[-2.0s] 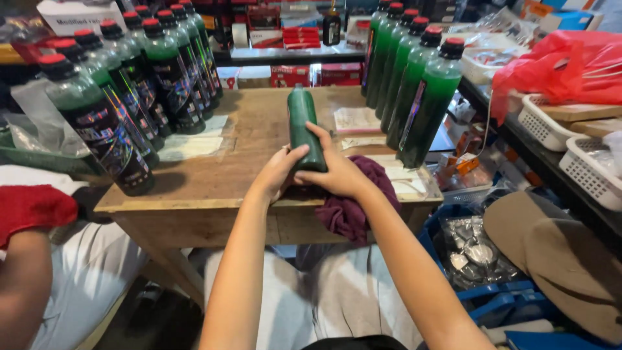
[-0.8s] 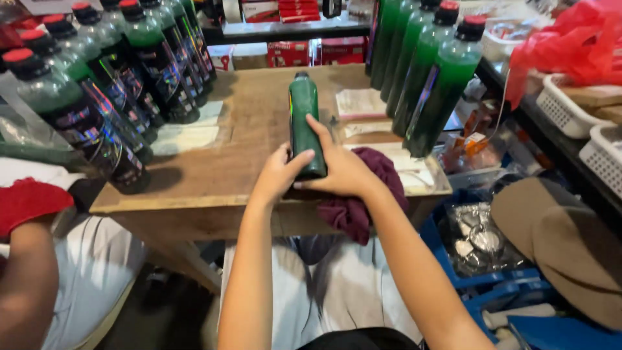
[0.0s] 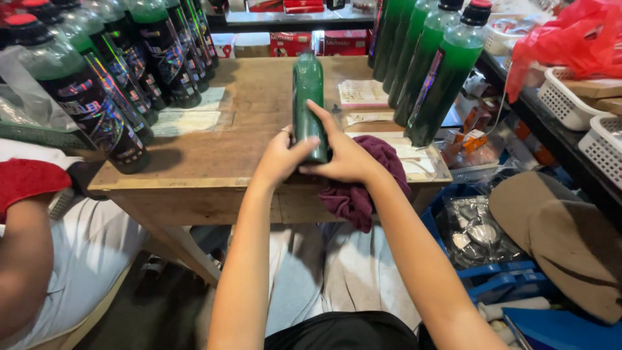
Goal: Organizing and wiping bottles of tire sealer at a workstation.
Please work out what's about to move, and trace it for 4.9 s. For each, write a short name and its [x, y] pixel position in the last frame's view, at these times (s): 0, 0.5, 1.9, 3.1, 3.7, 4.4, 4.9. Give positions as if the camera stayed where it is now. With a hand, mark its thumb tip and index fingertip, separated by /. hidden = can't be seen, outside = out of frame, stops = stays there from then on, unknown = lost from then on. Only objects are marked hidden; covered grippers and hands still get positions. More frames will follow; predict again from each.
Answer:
green tire sealer bottle with red cap: [309, 107] [304, 111] [307, 105] [304, 114] [301, 109] [309, 103] [308, 93]
left hand: [319, 138]/[309, 130] [323, 137]/[309, 135] [317, 153]/[306, 119] [293, 154]/[289, 136] [291, 143]/[285, 133] [325, 139]/[302, 116] [327, 140]/[299, 107]

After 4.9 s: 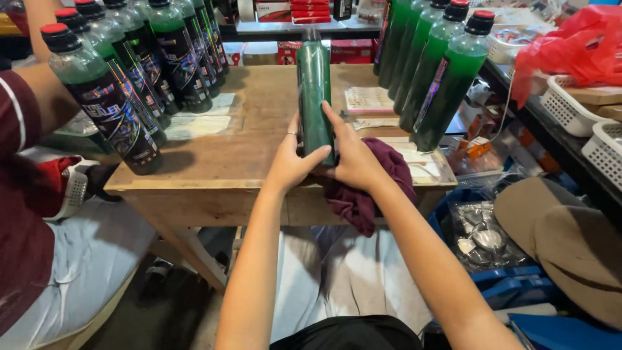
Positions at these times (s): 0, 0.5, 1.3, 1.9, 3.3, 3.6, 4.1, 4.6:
green tire sealer bottle with red cap: [315, 99] [311, 91] [315, 105] [315, 119] [321, 107] stops
left hand: [333, 145]/[306, 113] [326, 161]/[303, 107] [332, 156]/[309, 122] [322, 154]/[315, 135] [322, 160]/[318, 139] [323, 160]/[315, 135] [320, 163]/[318, 138] [322, 157]/[318, 135]
right hand: [313, 173]/[319, 103] [324, 159]/[324, 112] [326, 180]/[319, 119] [308, 190]/[311, 122] [316, 187]/[314, 131] [312, 187]/[318, 134] [311, 182]/[320, 127] [310, 182]/[313, 125]

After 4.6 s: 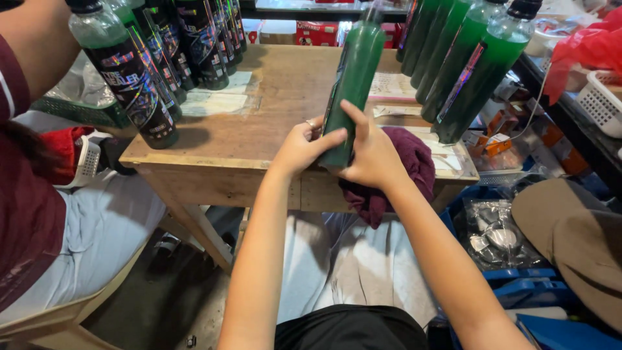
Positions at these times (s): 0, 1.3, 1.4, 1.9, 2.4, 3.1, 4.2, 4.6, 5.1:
green tire sealer bottle with red cap: [351, 89] [348, 94] [350, 86] [365, 87] [341, 115] [343, 89] [344, 86] [337, 112] [339, 107]
left hand: [345, 142]/[341, 119] [341, 133]/[335, 120] [345, 141]/[339, 115] [351, 156]/[341, 107] [340, 112]/[341, 125] [349, 130]/[340, 114] [345, 142]/[337, 104] [330, 113]/[330, 134] [342, 121]/[336, 124]
right hand: [330, 168]/[341, 107] [332, 167]/[346, 103] [337, 167]/[345, 103] [355, 159]/[351, 122] [330, 157]/[338, 101] [329, 162]/[356, 87] [339, 162]/[355, 100] [330, 149]/[340, 101] [327, 165]/[347, 96]

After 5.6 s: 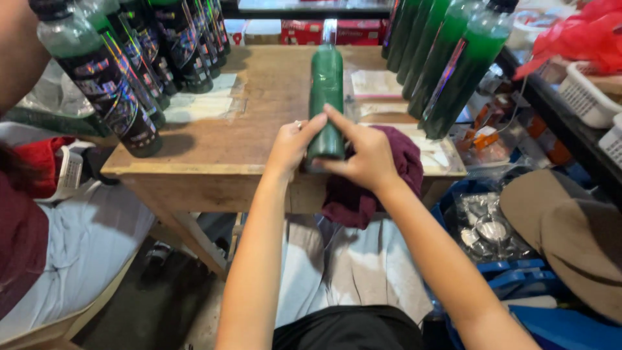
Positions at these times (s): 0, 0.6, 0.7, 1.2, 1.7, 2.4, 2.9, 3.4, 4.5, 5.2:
green tire sealer bottle with red cap: [327, 99] [326, 86] [326, 87] [324, 87] [324, 86] [298, 92] [320, 84] [330, 84] [192, 61] [178, 60]
left hand: [325, 120]/[325, 128] [332, 147]/[325, 111] [333, 150]/[324, 109] [331, 150]/[325, 111] [332, 148]/[322, 109] [328, 119]/[307, 110] [336, 123]/[300, 93] [330, 128]/[309, 89] [236, 117]/[183, 87] [215, 107]/[163, 97]
right hand: [315, 168]/[327, 112] [338, 160]/[352, 98] [338, 159]/[354, 100] [337, 158]/[350, 96] [336, 158]/[350, 96] [335, 153]/[326, 105] [333, 139]/[335, 126] [332, 142]/[337, 132] [329, 149]/[325, 137] [328, 148]/[325, 141]

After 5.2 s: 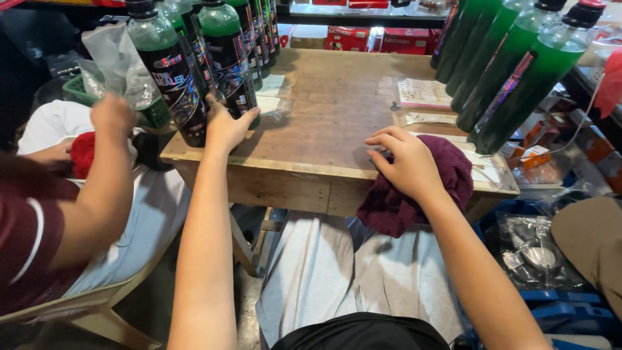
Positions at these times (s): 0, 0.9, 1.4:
left hand: [259, 107]/[212, 94] [262, 104]/[227, 94] [248, 107]/[215, 85]

